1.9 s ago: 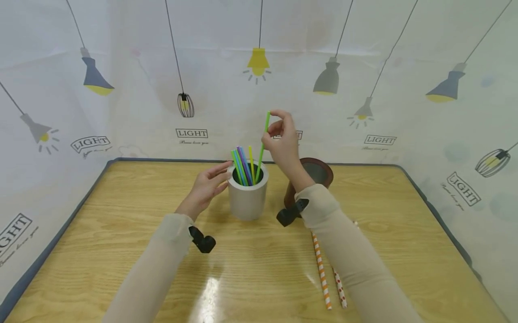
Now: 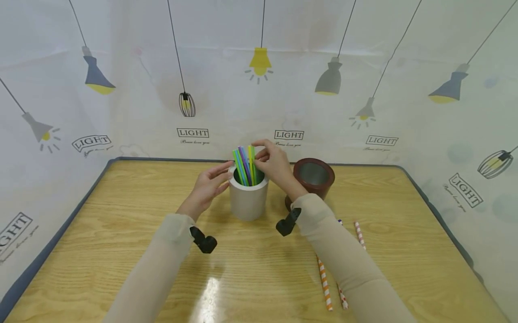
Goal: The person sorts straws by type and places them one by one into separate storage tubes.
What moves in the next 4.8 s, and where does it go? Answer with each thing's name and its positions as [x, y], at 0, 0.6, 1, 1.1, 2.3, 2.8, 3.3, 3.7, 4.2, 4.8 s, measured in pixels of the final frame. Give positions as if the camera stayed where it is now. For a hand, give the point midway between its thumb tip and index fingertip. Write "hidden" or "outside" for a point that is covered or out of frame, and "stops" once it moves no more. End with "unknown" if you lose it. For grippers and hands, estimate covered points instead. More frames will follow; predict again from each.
pink striped paper straw: [361, 239] [361, 239] [361, 239] [361, 239] [361, 239] [361, 239] [361, 239] [381, 265] [379, 266] [379, 261]
left hand: [234, 168] [232, 164] [233, 154] [237, 152] [300, 164] [301, 168] stops
right hand: [255, 153] [261, 148] [278, 152] [284, 154] [358, 180] [359, 197] [357, 211] [354, 219] [353, 222] [355, 215]

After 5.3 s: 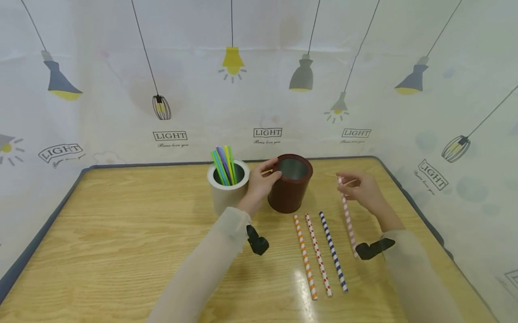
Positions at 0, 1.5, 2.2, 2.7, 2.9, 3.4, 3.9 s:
pink striped paper straw: [348, 217] [297, 143] [288, 167] stops
right hand: [333, 179] [297, 115] [285, 148] [284, 148] [284, 147] [290, 148] [307, 154]

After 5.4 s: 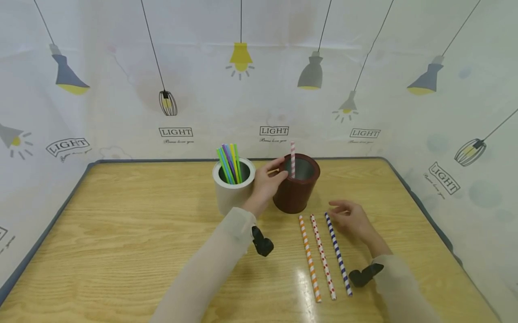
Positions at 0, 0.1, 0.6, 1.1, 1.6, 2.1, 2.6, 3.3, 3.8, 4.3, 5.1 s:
blue striped paper straw: [338, 253] [338, 253] [337, 253] [339, 254] [343, 253] [346, 233] [342, 197] [333, 154] [316, 137] [308, 151] [297, 164]
right hand: [327, 206] [326, 208] [325, 213] [326, 215] [327, 212] [333, 192] [334, 160] [337, 118] [324, 103] [309, 125] [295, 147]

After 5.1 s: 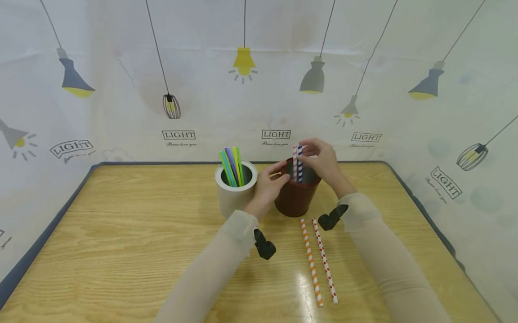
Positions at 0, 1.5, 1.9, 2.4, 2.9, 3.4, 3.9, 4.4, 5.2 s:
red-dotted white paper straw: [325, 260] [325, 260] [325, 260] [325, 260] [325, 260] [325, 260] [324, 260] [329, 260] [334, 209]
right hand: [297, 150] [318, 158] [323, 171] [321, 192] [319, 212] [313, 218] [312, 220] [313, 220] [328, 171]

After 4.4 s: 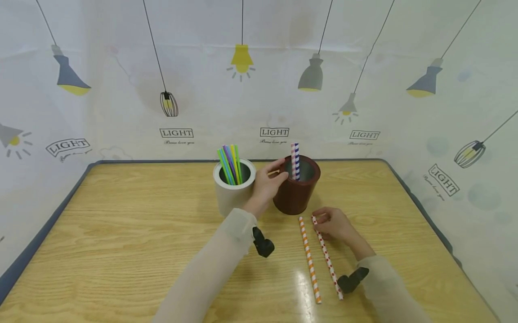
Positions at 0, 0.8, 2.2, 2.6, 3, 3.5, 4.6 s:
red-dotted white paper straw: [327, 257] [333, 207] [308, 148] [305, 163] [303, 164] stops
right hand: [312, 218] [326, 169] [309, 121] [304, 138] [303, 145] [300, 148] [318, 165]

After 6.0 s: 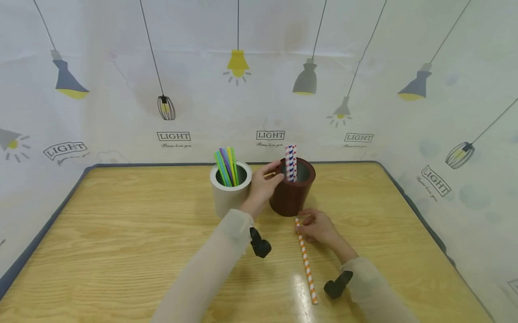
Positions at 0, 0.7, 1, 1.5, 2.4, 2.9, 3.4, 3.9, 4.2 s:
orange striped paper straw: [306, 260] [309, 261] [315, 256] [328, 230] [328, 169] [315, 140] [311, 145] [304, 162] [302, 166]
right hand: [296, 218] [297, 221] [303, 215] [319, 191] [323, 135] [316, 107] [314, 118] [302, 138] [301, 146]

